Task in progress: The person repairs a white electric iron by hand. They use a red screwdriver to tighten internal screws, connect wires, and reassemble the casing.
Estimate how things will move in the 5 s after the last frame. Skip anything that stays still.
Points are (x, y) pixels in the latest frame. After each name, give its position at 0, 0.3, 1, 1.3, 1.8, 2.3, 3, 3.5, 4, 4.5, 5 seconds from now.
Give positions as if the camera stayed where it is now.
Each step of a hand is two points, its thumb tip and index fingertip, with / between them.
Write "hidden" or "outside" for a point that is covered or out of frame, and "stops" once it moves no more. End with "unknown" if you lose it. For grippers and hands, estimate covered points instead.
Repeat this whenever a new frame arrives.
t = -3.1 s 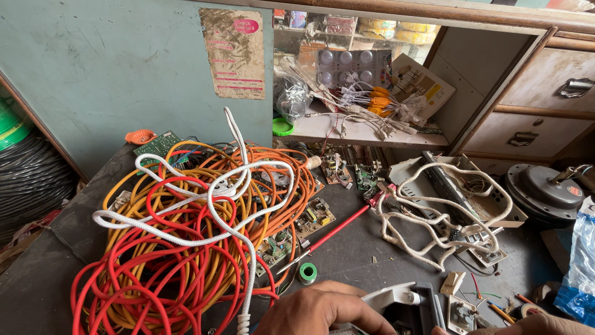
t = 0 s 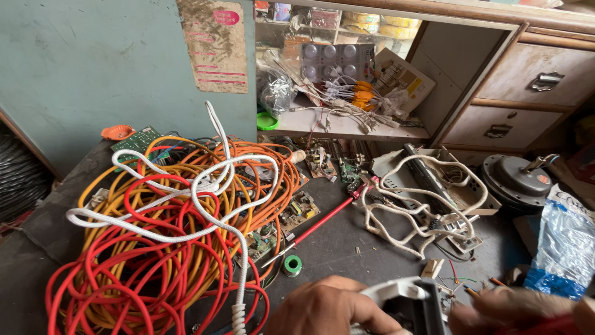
white electric iron: (404, 307) (409, 308) outside outside outside outside outside outside outside outside (371, 321)
short red-handled screwdriver: hidden hidden hidden (496, 324) outside outside outside outside outside outside outside
white braided power cord: (197, 203) (197, 200) (211, 217) (219, 236) (224, 237) (225, 239) (221, 240) (215, 235) (220, 231) (221, 226) (222, 221)
left hand: outside outside outside outside outside outside outside outside outside outside (381, 312)/(388, 293)

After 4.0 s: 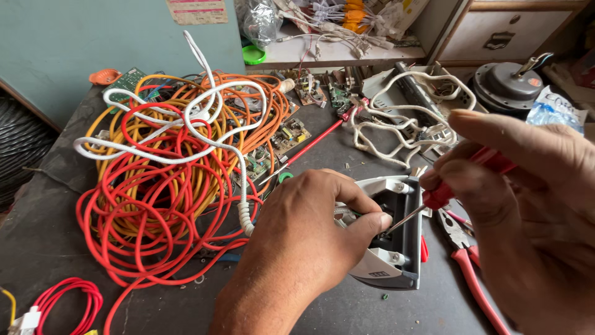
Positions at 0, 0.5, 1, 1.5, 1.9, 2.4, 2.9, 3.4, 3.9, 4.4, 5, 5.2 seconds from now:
white electric iron: (386, 233) (395, 243) (344, 204) (329, 192) (332, 197) (325, 197) (330, 200) (329, 203) (329, 202) (328, 198) stops
short red-handled screwdriver: (442, 194) (428, 253) (401, 218) (389, 217) (387, 227) (385, 229) (382, 235) (381, 247) (382, 255) (378, 248) (372, 244) (371, 242)
white braided power cord: (189, 126) (188, 120) (188, 114) (199, 118) (200, 127) (195, 126) (200, 128) (202, 134) (199, 136) (194, 138) (195, 133) (193, 123)
left hand: (386, 219)/(370, 213) (392, 232)/(378, 222) (347, 188)/(355, 174) (317, 204)/(302, 186) (330, 217)/(316, 196) (322, 226)/(312, 222) (326, 237)/(324, 218) (332, 231)/(329, 221) (328, 228)/(323, 213) (335, 236)/(330, 217) (340, 241)/(337, 225) (340, 240)/(335, 225)
right hand: (463, 180)/(470, 116) (409, 218)/(393, 210) (374, 198)/(367, 185) (355, 202)/(363, 184) (354, 211)/(358, 183) (348, 218)/(360, 194) (347, 221)/(353, 202) (352, 254)/(357, 213) (339, 266)/(338, 242) (349, 241)/(348, 251) (344, 232)/(342, 248) (345, 232)/(340, 244)

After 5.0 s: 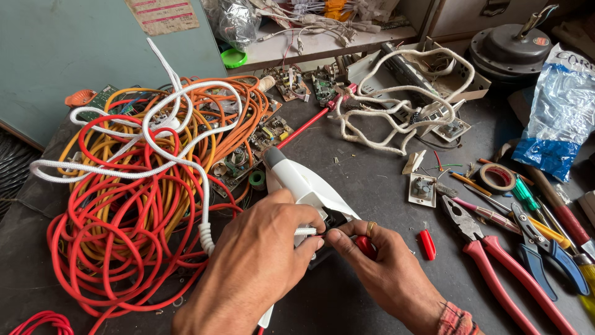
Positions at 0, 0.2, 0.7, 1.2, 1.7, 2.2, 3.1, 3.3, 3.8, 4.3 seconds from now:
white electric iron: (309, 195) (310, 196) (310, 191) (309, 186) (313, 191) (317, 194) (339, 205) (345, 204) (353, 205) (350, 196)
short red-handled screwdriver: (364, 245) (363, 243) (375, 237) (375, 225) (406, 201) (405, 200) (406, 209) (408, 204) (410, 205) (476, 217)
white braided power cord: (149, 141) (146, 131) (146, 134) (137, 136) (134, 135) (139, 137) (128, 133) (132, 130) (139, 133) (144, 126)
left hand: (320, 246)/(318, 228) (322, 245)/(316, 228) (313, 232)/(310, 218) (313, 220)/(305, 206) (309, 202)/(302, 189) (309, 200)/(302, 197) (317, 226)/(313, 214) (324, 235)/(319, 217) (334, 237)/(324, 218) (329, 222)/(320, 212)
right hand: (331, 235)/(332, 251) (332, 235)/(330, 247) (341, 232)/(336, 226) (338, 215)/(343, 191) (355, 185)/(357, 161) (361, 188)/(360, 169) (390, 189)/(358, 152) (374, 244)/(355, 159) (402, 220)/(377, 148) (464, 249)/(434, 191)

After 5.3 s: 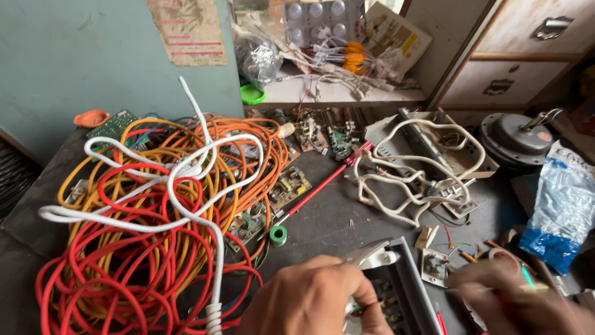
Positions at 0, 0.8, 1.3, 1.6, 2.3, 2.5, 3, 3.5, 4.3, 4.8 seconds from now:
white electric iron: (386, 288) (390, 295) (391, 295) (393, 295) (391, 288) (390, 284) (392, 279) (389, 274) (386, 269) (382, 268)
short red-handled screwdriver: (507, 305) (442, 278) (442, 261) (439, 260) (438, 255) (438, 254) (431, 257) (434, 259) (478, 293) (471, 311)
left hand: (379, 332)/(362, 318) (368, 303)/(356, 285) (371, 300)/(359, 283) (370, 298)/(360, 280) (368, 291)/(359, 280) (365, 289)/(361, 278) (369, 285)/(363, 274) (368, 283)/(362, 274) (366, 282)/(358, 279) (363, 283)/(356, 275)
right hand: (458, 285)/(457, 280) (408, 297)/(391, 277) (399, 279)/(384, 267) (394, 281)/(382, 270) (391, 271)/(388, 259) (390, 273)/(387, 261) (396, 274)/(386, 254) (402, 270)/(390, 251) (423, 264)/(426, 236) (423, 296)/(405, 267)

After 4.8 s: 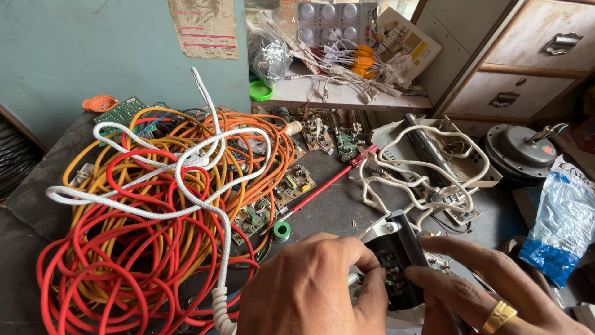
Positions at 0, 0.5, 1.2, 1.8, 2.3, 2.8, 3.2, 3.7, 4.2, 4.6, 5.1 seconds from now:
white electric iron: (392, 268) (397, 263) (397, 258) (399, 259) (397, 258) (396, 256) (395, 251) (388, 245) (386, 244) (383, 238) (384, 239)
short red-handled screwdriver: (480, 314) (473, 333) (478, 314) (476, 299) (474, 292) (478, 293) (470, 285) (456, 275) (452, 268) (450, 261) (452, 256)
white braided power cord: (181, 186) (184, 186) (184, 188) (187, 189) (186, 193) (188, 198) (184, 196) (181, 197) stops
left hand: (375, 281)/(367, 273) (381, 280)/(374, 274) (380, 274)/(370, 262) (384, 273)/(372, 259) (382, 276)/(372, 261) (384, 279)/(376, 267) (383, 263)/(368, 239) (369, 257)/(359, 246) (364, 256)/(354, 240) (368, 247)/(358, 238) (366, 253)/(357, 244)
right hand: (432, 297)/(415, 268) (458, 279)/(449, 260) (426, 285)/(409, 262) (419, 284)/(414, 264) (416, 289)/(411, 266) (427, 281)/(412, 265) (420, 272)/(405, 259) (415, 265)/(398, 251) (414, 258)/(396, 235) (415, 254)/(393, 236) (413, 253)/(397, 229)

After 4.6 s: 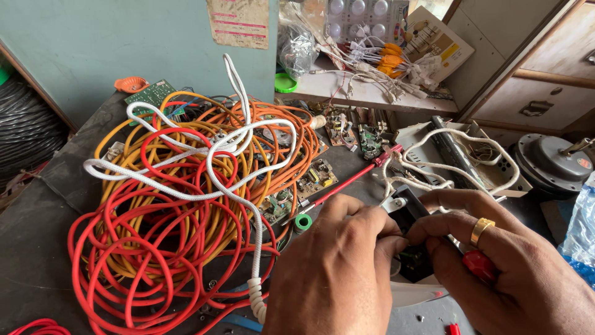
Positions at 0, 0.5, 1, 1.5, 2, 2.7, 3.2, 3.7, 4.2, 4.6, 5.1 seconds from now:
short red-handled screwdriver: (480, 266) (482, 261) (485, 263) (495, 256) (497, 260) (503, 265) (497, 273) (493, 278) (491, 292) (493, 294) (584, 209)
left hand: (397, 244)/(386, 235) (394, 250)/(383, 241) (395, 258)/(393, 248) (403, 241)/(390, 235) (402, 233)/(395, 228) (401, 234)/(397, 232) (402, 241)/(397, 230) (401, 249)/(395, 237) (401, 258)/(387, 254) (396, 257)/(381, 258) (392, 252)/(378, 257)
right hand: (442, 256)/(420, 236) (440, 255)/(424, 229) (440, 257)/(421, 241) (441, 255)/(425, 233) (445, 253)/(429, 230) (453, 254)/(433, 237) (448, 256)/(437, 239) (452, 263)/(430, 242) (451, 268)/(428, 250) (437, 266)/(418, 242) (568, 169)/(526, 151)

